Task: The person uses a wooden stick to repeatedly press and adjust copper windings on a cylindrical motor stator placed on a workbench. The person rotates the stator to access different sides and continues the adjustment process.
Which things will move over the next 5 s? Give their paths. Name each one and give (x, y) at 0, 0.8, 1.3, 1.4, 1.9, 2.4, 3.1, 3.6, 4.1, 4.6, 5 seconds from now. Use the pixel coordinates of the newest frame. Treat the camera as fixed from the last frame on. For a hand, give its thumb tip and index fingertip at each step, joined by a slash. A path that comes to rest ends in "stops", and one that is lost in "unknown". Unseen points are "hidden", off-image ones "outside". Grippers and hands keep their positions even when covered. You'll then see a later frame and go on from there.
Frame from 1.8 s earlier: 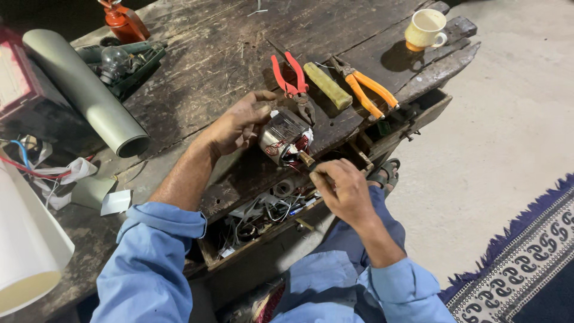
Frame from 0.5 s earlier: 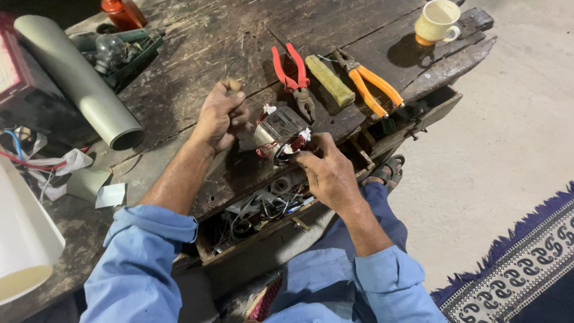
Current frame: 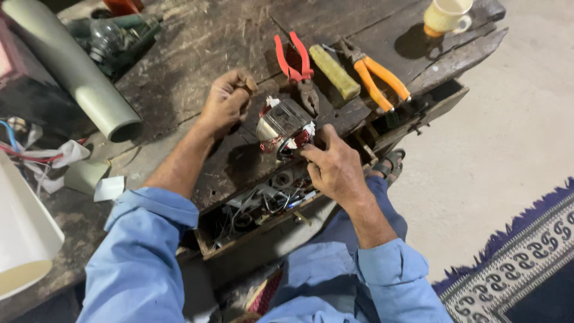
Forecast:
thin copper wire: hidden (322, 138) (331, 169) (338, 173) hidden hidden hidden (423, 239) (416, 265) (459, 250) (482, 197)
left hand: (249, 89)/(253, 84) (264, 118)/(270, 100) (265, 116)/(269, 102) (263, 120)/(267, 104) (263, 122)/(267, 104) (261, 124)/(268, 106) (298, 164)/(307, 111) (294, 163)/(303, 109) (303, 172)/(267, 114) (337, 202)/(348, 177) (339, 204)/(339, 185)
right hand: (311, 162)/(304, 150) (338, 154)/(335, 147) (343, 182)/(339, 170) (348, 186)/(344, 174) (307, 163)/(319, 135) (316, 153)/(324, 151) (323, 152)/(336, 166) (360, 206)/(377, 225) (406, 267)/(407, 255) (482, 267)/(488, 265) outside

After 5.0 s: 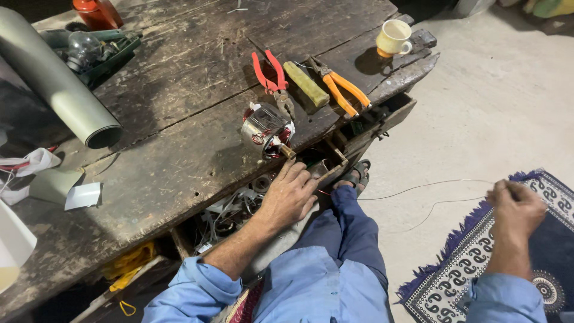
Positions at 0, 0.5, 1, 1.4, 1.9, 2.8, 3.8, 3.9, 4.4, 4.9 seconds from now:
thin copper wire: (430, 184) (343, 215) (302, 177) (286, 177) (272, 173) (277, 166) (270, 161) (270, 159) hidden hidden
left hand: (314, 199)/(314, 182) (323, 206)/(310, 201) (297, 191)/(300, 195) (249, 165)/(259, 176) (240, 151)/(241, 151) (257, 120)/(271, 96) (255, 123)/(269, 92) (253, 122)/(265, 92) (241, 119)/(246, 105) (243, 113)/(246, 100)
right hand: (498, 180)/(503, 177) (372, 209)/(366, 199) (309, 165)/(309, 161) (302, 174)/(297, 160) (299, 177)/(302, 171) (283, 169)/(290, 171) (274, 165)/(288, 168) (275, 164)/(290, 166) (286, 161)/(297, 151) (283, 161)/(282, 146)

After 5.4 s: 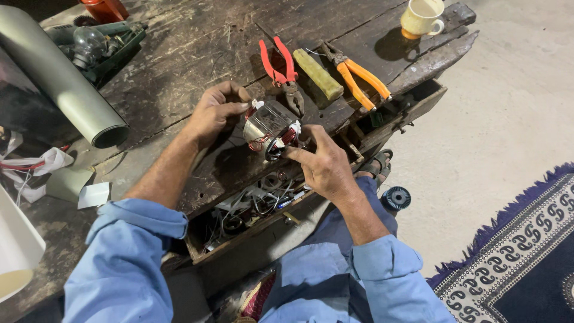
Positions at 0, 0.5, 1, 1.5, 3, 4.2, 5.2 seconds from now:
thin copper wire: hidden hidden hidden hidden hidden (362, 199) (281, 178)
left hand: (249, 105)/(248, 97) (245, 118)/(242, 107) (254, 130)/(252, 107) (255, 123)/(259, 106) (251, 132)/(257, 115) (349, 211)/(342, 205) (237, 137)/(230, 131)
right hand: (301, 157)/(288, 150) (298, 159)/(285, 148) (311, 149)/(309, 131) (321, 163)/(327, 168) (295, 154)/(307, 154) (378, 193)/(386, 190) (309, 174)/(316, 169)

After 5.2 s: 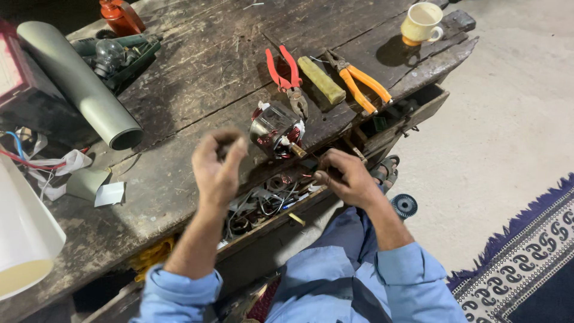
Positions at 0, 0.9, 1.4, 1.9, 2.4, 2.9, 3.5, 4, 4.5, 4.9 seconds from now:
motor stator with copper windings: (275, 131) (276, 131) (276, 132) (275, 132) (275, 133) (273, 132) (274, 131) (274, 132) (276, 132) (285, 137)
thin copper wire: (287, 179) (286, 164) hidden hidden hidden hidden hidden hidden hidden hidden
left hand: (246, 140)/(240, 134) (266, 116)/(279, 96) (247, 114)/(248, 98) (248, 110)/(246, 102) (244, 117)/(251, 112) (255, 131)/(259, 108) (258, 128)/(261, 112) (258, 130)/(263, 114) (257, 133)/(260, 112) (294, 171)/(290, 115)
right hand: (315, 175)/(322, 171) (292, 171)/(302, 169) (294, 165)/(305, 154) (293, 163)/(286, 151) (297, 162)/(289, 152) (311, 159)/(316, 138) (327, 171)/(335, 171) (294, 161)/(303, 143) (303, 157)/(327, 163) (309, 158)/(329, 167)

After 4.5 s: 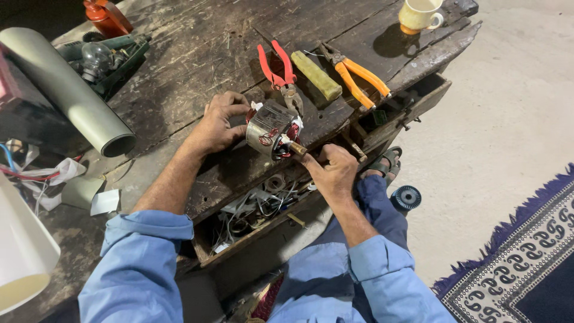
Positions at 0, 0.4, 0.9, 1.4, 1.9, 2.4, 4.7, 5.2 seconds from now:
motor stator with copper windings: (273, 130) (281, 137) (281, 135) (335, 96) stops
short wooden stick: (297, 148) (299, 149) (357, 115) stops
left hand: (254, 133)/(255, 111) (292, 172)/(285, 114) (294, 160)/(282, 111) (298, 170)/(263, 123) (342, 219)/(351, 200) (338, 204)/(350, 181) unknown
right hand: (301, 155)/(326, 161) (308, 157)/(328, 165) (340, 180)/(357, 193) (403, 274)/(404, 266) (409, 275)/(414, 264) outside outside outside

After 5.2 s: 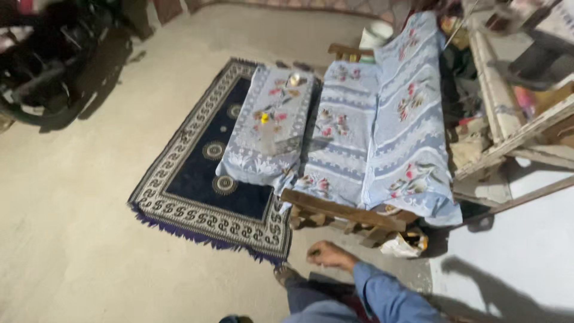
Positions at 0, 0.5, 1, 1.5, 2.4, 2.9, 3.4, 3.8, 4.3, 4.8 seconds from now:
right hand: (294, 258)/(295, 252) (255, 297)/(253, 284) outside outside outside outside outside outside outside outside

